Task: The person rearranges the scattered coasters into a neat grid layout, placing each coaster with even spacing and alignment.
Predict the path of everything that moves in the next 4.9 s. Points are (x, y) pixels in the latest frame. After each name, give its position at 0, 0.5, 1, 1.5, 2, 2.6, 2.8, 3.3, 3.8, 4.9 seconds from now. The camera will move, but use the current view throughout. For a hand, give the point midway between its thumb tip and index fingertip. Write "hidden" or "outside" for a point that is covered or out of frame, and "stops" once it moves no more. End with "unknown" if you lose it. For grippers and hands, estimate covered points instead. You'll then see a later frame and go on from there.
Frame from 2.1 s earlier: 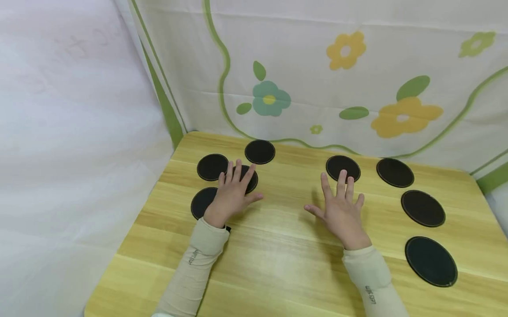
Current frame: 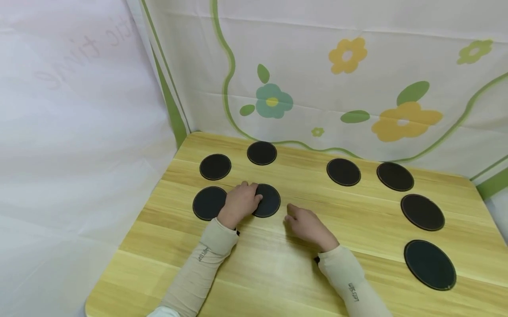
round black coaster: (264, 201) (271, 200) (279, 185) (268, 187) (261, 195) (262, 199) (261, 202) (257, 203) stops
left hand: (259, 193) (263, 192) (264, 178) (254, 180) (249, 188) (249, 192) (249, 194) (245, 197) (245, 199) (205, 199)
right hand: (288, 214) (285, 207) (295, 188) (286, 188) (277, 195) (277, 199) (276, 201) (271, 203) (270, 203) (233, 221)

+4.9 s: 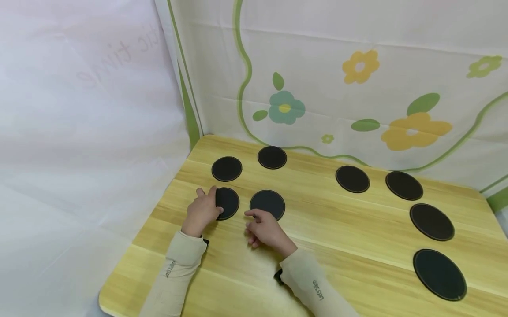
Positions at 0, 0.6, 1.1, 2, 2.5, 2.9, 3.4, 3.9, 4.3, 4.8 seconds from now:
round black coaster: (222, 203) (220, 208) (220, 209) (239, 198) (253, 195) (263, 193) (275, 196) (283, 197) (292, 196) (295, 198)
left hand: (218, 198) (212, 208) (211, 208) (224, 196) (237, 192) (248, 191) (260, 193) (269, 194) (280, 194) (282, 196)
right hand: (244, 221) (232, 219) (233, 218) (253, 201) (267, 198) (278, 197) (290, 199) (300, 201) (309, 200) (313, 202)

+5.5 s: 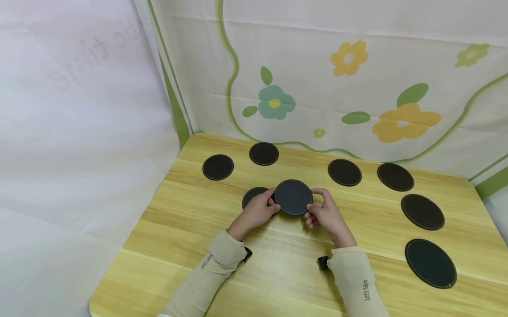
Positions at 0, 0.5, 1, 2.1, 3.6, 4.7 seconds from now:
round black coaster: (293, 197) (298, 207) (296, 211) stops
round black coaster: (218, 167) (218, 167) (218, 167) (217, 168) (215, 215) (254, 193)
left hand: (279, 198) (278, 202) (279, 206) (231, 179) (206, 201) (239, 187)
right hand: (311, 199) (314, 205) (312, 208) (309, 207) (221, 222) (271, 187)

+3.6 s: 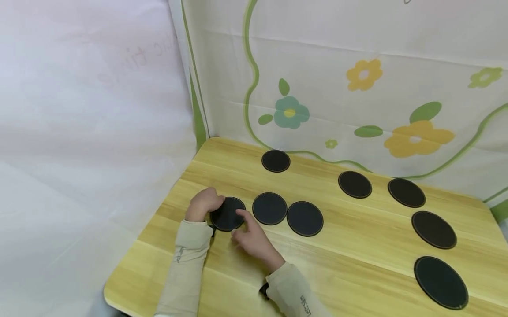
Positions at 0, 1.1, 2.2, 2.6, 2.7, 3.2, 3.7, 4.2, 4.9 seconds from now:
round black coaster: (228, 214) (266, 195) (284, 196) (299, 202) (304, 204) (330, 211) (349, 223) (347, 226) (346, 228)
left hand: (219, 201) (252, 189) (271, 189) (286, 195) (292, 196) (317, 204) (334, 215) (335, 219) (331, 218)
right hand: (233, 222) (283, 191) (303, 192) (318, 198) (324, 200) (348, 209) (366, 220) (365, 223) (362, 225)

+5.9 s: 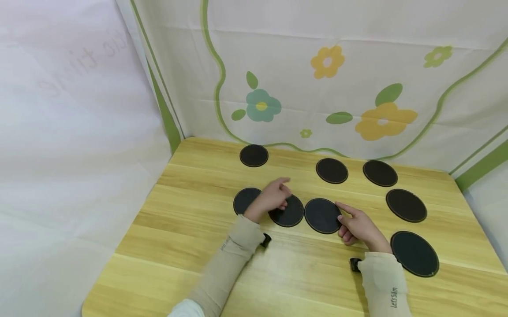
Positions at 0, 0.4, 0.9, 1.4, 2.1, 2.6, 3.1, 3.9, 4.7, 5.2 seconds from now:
round black coaster: (254, 156) (254, 156) (244, 161) (221, 177) (212, 222) (213, 222) (221, 225) (222, 215) (254, 199) (280, 194)
left hand: (291, 185) (260, 166) (238, 168) (216, 184) (211, 214) (203, 210) (207, 214) (209, 206) (245, 189) (267, 187)
right hand: (338, 211) (339, 211) (340, 210) (321, 205) (248, 215) (226, 236) (220, 235) (238, 213) (272, 198) (297, 193)

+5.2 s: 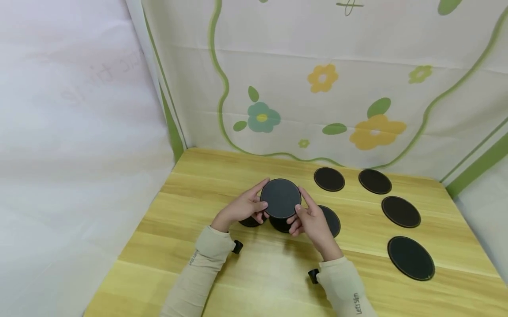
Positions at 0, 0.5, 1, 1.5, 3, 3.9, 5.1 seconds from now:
round black coaster: (281, 198) (299, 196) (318, 198) (333, 205) (366, 224) (361, 227) (361, 227)
left hand: (269, 192) (288, 189) (305, 190) (323, 198) (353, 221) (351, 219) (334, 178)
right hand: (297, 196) (316, 194) (335, 195) (352, 205) (383, 222) (378, 226) (369, 194)

